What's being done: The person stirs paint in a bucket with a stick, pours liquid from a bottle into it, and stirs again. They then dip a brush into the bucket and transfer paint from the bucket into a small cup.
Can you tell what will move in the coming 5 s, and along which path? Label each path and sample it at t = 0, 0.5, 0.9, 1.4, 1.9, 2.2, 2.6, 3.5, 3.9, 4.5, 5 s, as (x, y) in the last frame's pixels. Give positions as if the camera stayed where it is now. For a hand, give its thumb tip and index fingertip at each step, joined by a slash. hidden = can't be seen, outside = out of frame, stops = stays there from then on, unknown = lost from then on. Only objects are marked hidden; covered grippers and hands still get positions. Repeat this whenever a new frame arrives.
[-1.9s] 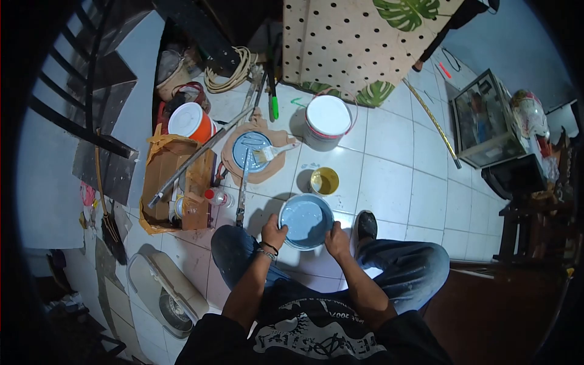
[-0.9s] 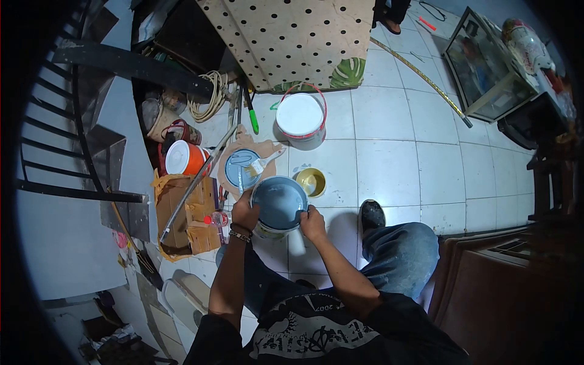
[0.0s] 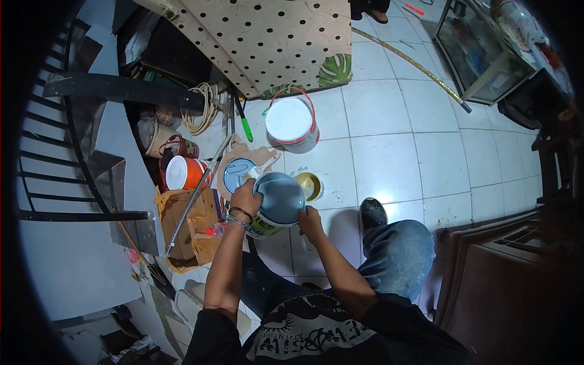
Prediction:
bucket of blue paint: (276, 203) (280, 200) (279, 201) (279, 200) (279, 199) (280, 198) (285, 203) (292, 233) (279, 228) (274, 228) (274, 228)
left hand: (257, 194)/(255, 183) (259, 189)/(258, 179) (260, 190)/(257, 181) (260, 190)/(259, 177) (257, 195)/(255, 181) (254, 201)/(250, 184) (259, 203)/(259, 189) (263, 232)/(264, 218) (255, 222)/(253, 209) (288, 190)/(290, 187) (293, 186)/(293, 184)
right hand: (301, 210)/(298, 215) (300, 211)/(297, 212) (299, 212)/(295, 215) (300, 211)/(296, 215) (301, 211)/(302, 211) (303, 204)/(306, 196) (295, 194)/(300, 178) (315, 197)/(310, 184) (318, 199)/(312, 183) (316, 197)/(310, 185) (321, 197)/(307, 187)

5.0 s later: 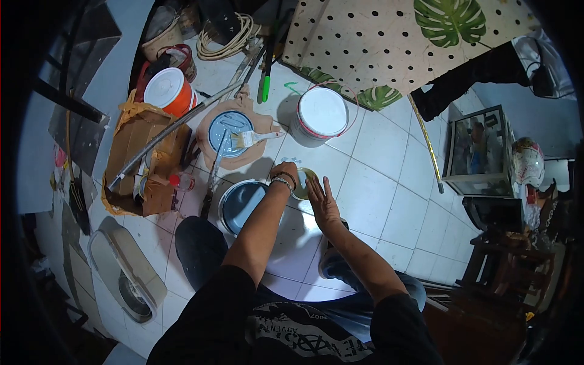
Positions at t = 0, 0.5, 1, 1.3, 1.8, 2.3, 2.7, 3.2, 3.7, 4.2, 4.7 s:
left hand: (293, 176)/(291, 174) (292, 177)/(290, 174) (292, 176)/(290, 172) (291, 177)/(290, 173) (291, 176)/(291, 172) (290, 174)/(290, 171) (288, 179)/(286, 175) (288, 176)/(285, 172) (289, 178)/(287, 175) (290, 180)/(289, 174) (294, 229)/(288, 208)
right hand: (319, 203)/(310, 186) (319, 209)/(314, 194) (320, 211)/(320, 198) (314, 215)/(309, 196) (319, 211)/(313, 194) (320, 207)/(319, 190) (306, 220)/(308, 193) (308, 204)/(312, 197) (305, 214)/(315, 187) (294, 202)/(301, 167) (297, 203)/(299, 166)

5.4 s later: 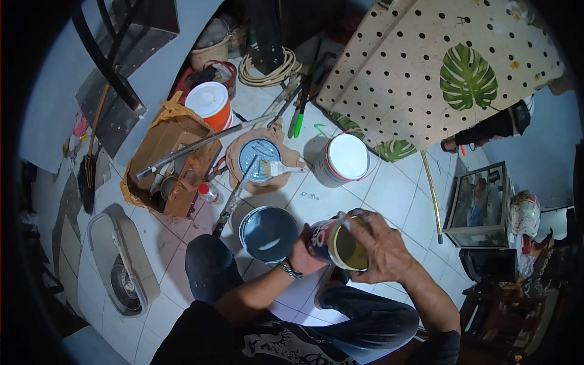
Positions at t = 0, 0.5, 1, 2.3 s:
small yellow cup: (339, 243) (247, 259) (243, 266) outside
left hand: (305, 223)/(337, 224) (203, 248)/(240, 232) (212, 258)/(236, 229) unknown
right hand: (356, 273)/(344, 215) (286, 180)/(282, 171) (291, 174)/(288, 163) unknown

